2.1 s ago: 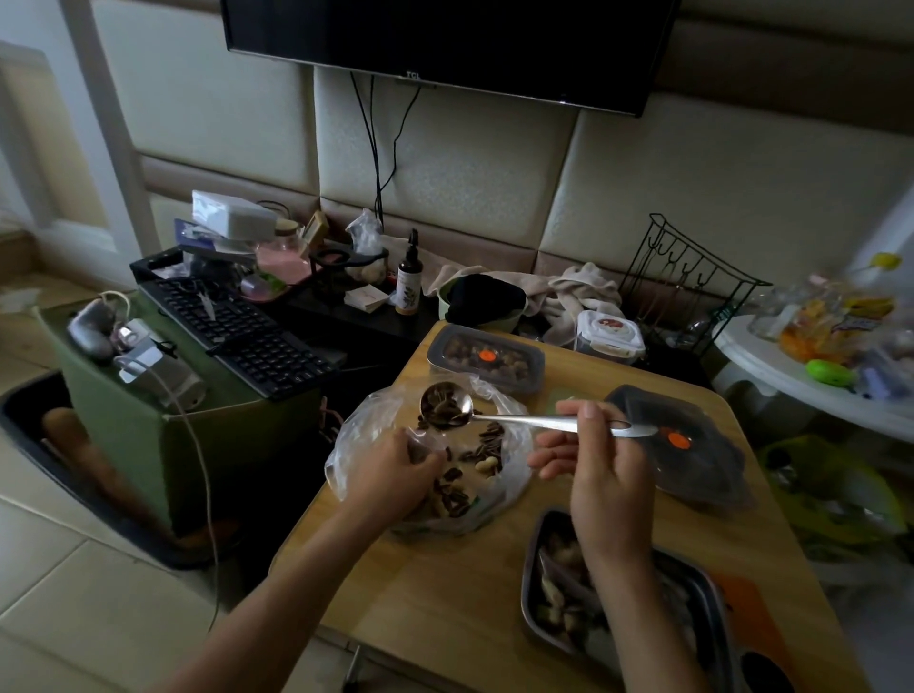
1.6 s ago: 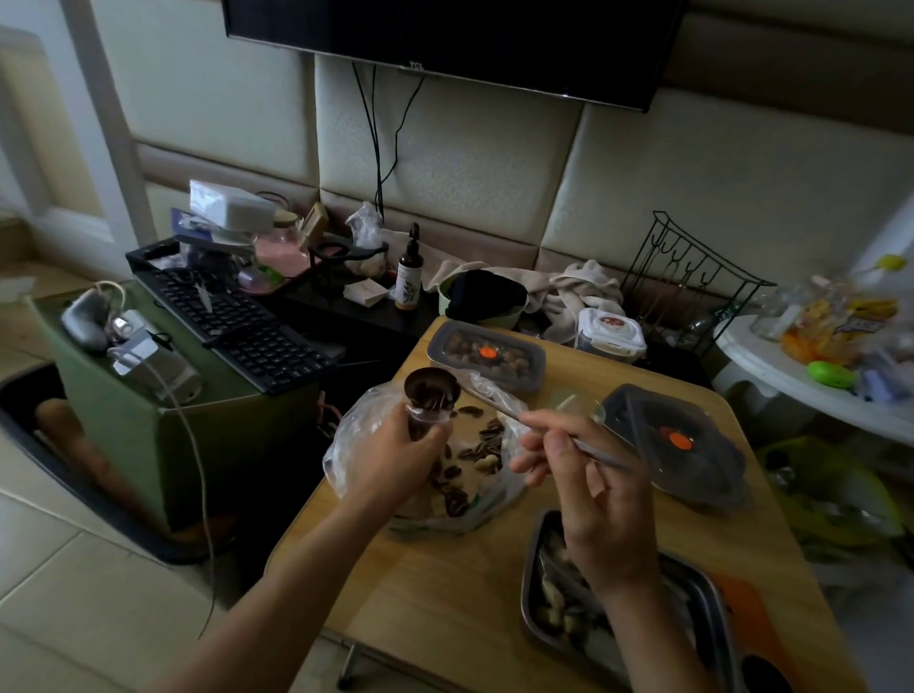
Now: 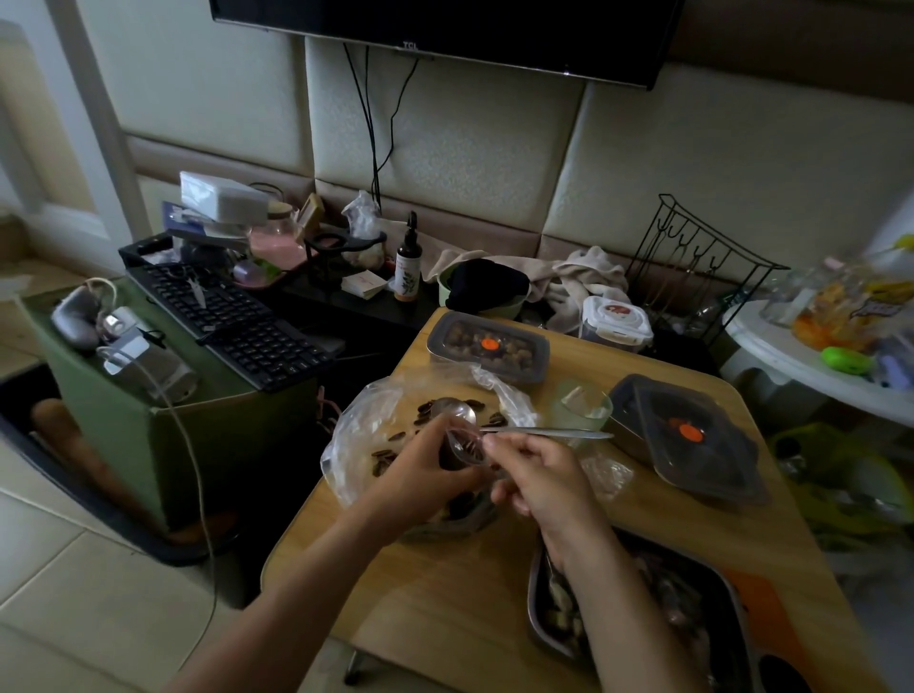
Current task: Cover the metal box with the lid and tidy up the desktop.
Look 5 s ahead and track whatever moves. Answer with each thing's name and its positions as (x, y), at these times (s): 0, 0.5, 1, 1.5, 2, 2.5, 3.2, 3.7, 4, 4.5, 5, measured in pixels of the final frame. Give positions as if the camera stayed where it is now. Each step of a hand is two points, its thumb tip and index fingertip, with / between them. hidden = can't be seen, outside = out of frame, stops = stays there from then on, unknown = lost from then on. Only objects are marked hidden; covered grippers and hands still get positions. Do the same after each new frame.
long metal spoon: (520, 430) (508, 425) (514, 437) (588, 501) stops
left hand: (490, 470)/(481, 434) (497, 471)/(495, 435) (485, 439)/(485, 439) (482, 426)/(479, 433) (480, 429)/(480, 434) (465, 420)/(472, 419) (465, 426)/(464, 405) (474, 423)/(476, 417) (471, 422)/(473, 420) (473, 417)/(481, 421) (477, 419)/(486, 426)
right hand: (486, 441)/(484, 442) (497, 426)/(491, 431) (522, 430)/(493, 437) (494, 435)/(489, 430) (497, 419)/(489, 423) (495, 425)/(491, 425) (498, 417)/(493, 420) (498, 410)/(493, 411) (493, 411)/(489, 411) (490, 415)/(484, 419) (489, 417)/(484, 425)

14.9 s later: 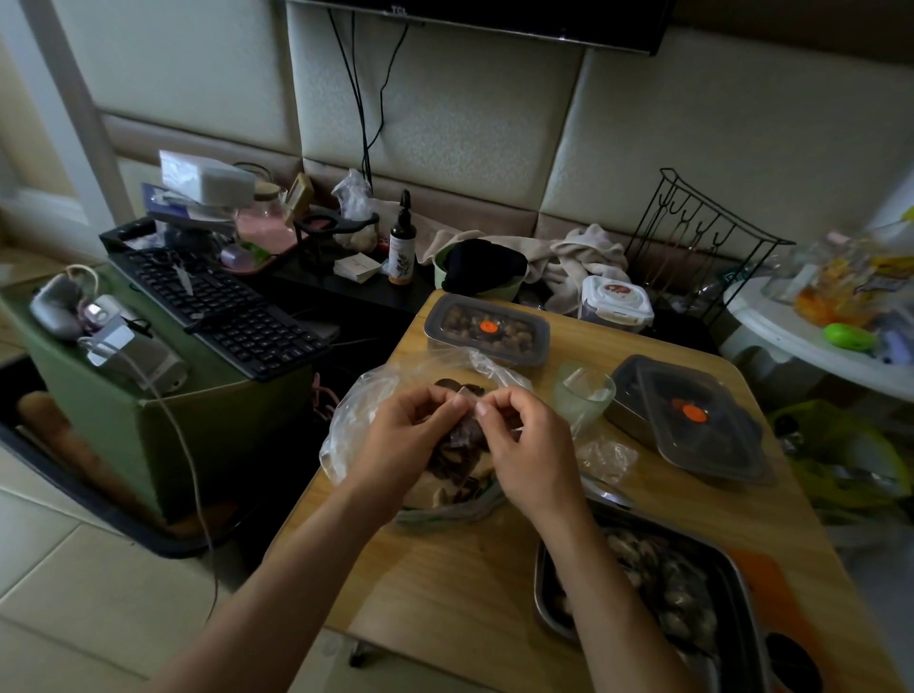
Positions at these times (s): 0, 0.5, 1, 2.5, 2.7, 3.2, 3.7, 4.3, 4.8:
small clear zip bag of seeds: (460, 433) (459, 435) (459, 438) (473, 434) (472, 427) (484, 439) (499, 453) (501, 458) (496, 447)
left hand: (463, 400)/(469, 412) (462, 397)/(465, 409) (460, 396)/(466, 409) (478, 405)/(485, 407) (476, 404)/(484, 407) (488, 415)/(491, 419) (512, 428)/(517, 430) (512, 435)/(515, 437) (492, 413)/(501, 421)
right hand: (481, 400)/(479, 409) (480, 401)/(479, 410) (476, 403)/(475, 415) (496, 405)/(495, 414) (502, 400)/(499, 407) (515, 413)/(509, 424) (522, 428)/(520, 435) (524, 434)/(525, 442) (528, 425)/(524, 433)

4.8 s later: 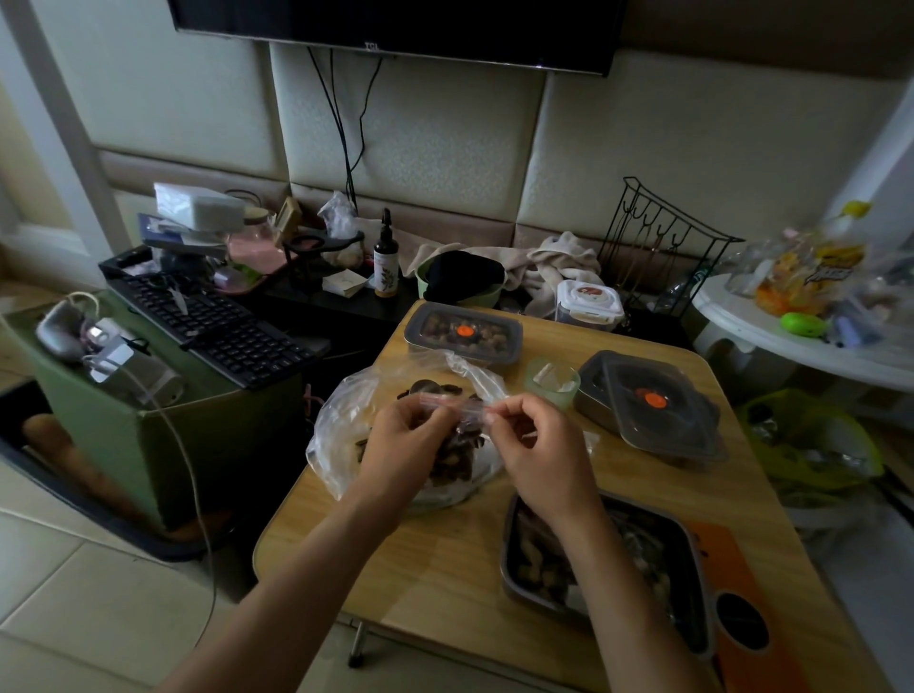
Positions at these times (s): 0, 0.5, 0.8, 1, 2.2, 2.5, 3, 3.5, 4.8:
small clear zip bag of seeds: (463, 433) (468, 431) (472, 432) (468, 430) (485, 436) (480, 438) (487, 443) (532, 459) (587, 547)
left hand: (457, 402)/(466, 409) (469, 401)/(477, 408) (474, 404)/(480, 412) (471, 404)/(479, 410) (469, 407)/(476, 416) (462, 406)/(468, 418) (479, 414)/(478, 418) (538, 485)/(527, 406) (584, 570)/(586, 548)
right hand: (491, 413)/(487, 419) (494, 413)/(494, 422) (497, 410)/(498, 422) (493, 411)/(493, 420) (502, 410)/(500, 418) (495, 414)/(496, 418) (484, 414)/(500, 425) (547, 434)/(546, 436) (604, 556)/(596, 528)

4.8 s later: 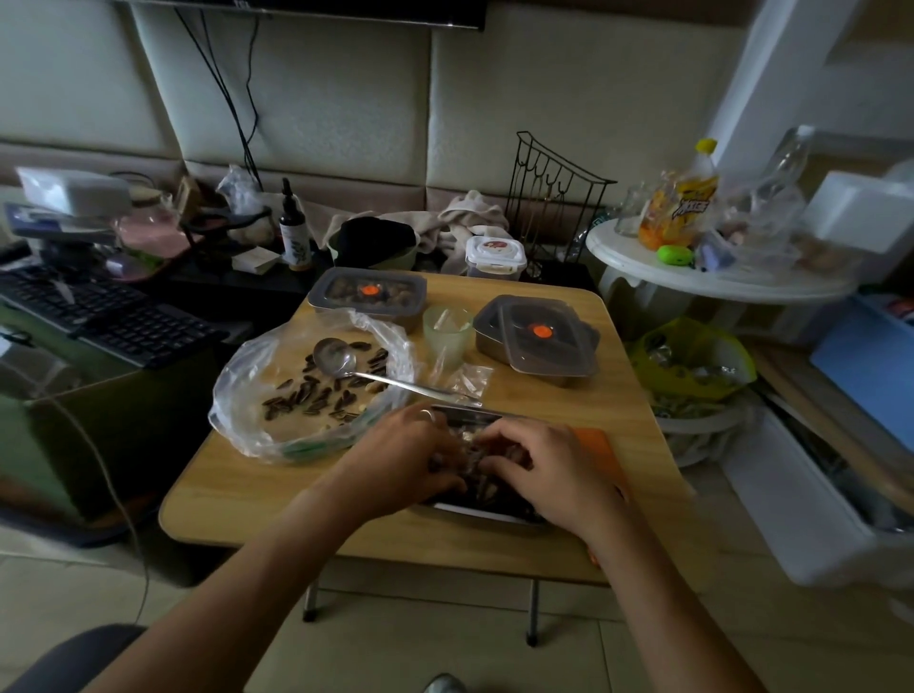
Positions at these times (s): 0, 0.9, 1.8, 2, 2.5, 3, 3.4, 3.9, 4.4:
gray lid with orange valve: (546, 336) (546, 336) (545, 334) (551, 336) (490, 434) (482, 457) (490, 460) stops
left hand: (466, 474)/(470, 457) (446, 473)/(457, 449) (447, 438)/(443, 440) (424, 421)/(431, 418) (403, 372)/(414, 418) (406, 396)/(402, 429) (416, 396)/(407, 411) (419, 392)/(418, 411) (461, 415)/(427, 407)
right hand: (482, 460)/(475, 438) (466, 465)/(471, 460) (553, 368)/(544, 382) (579, 372)/(568, 383) (569, 423)/(565, 463) (552, 428)/(579, 473) (562, 428)/(574, 469) (568, 407)/(568, 443) (516, 417)/(558, 438)

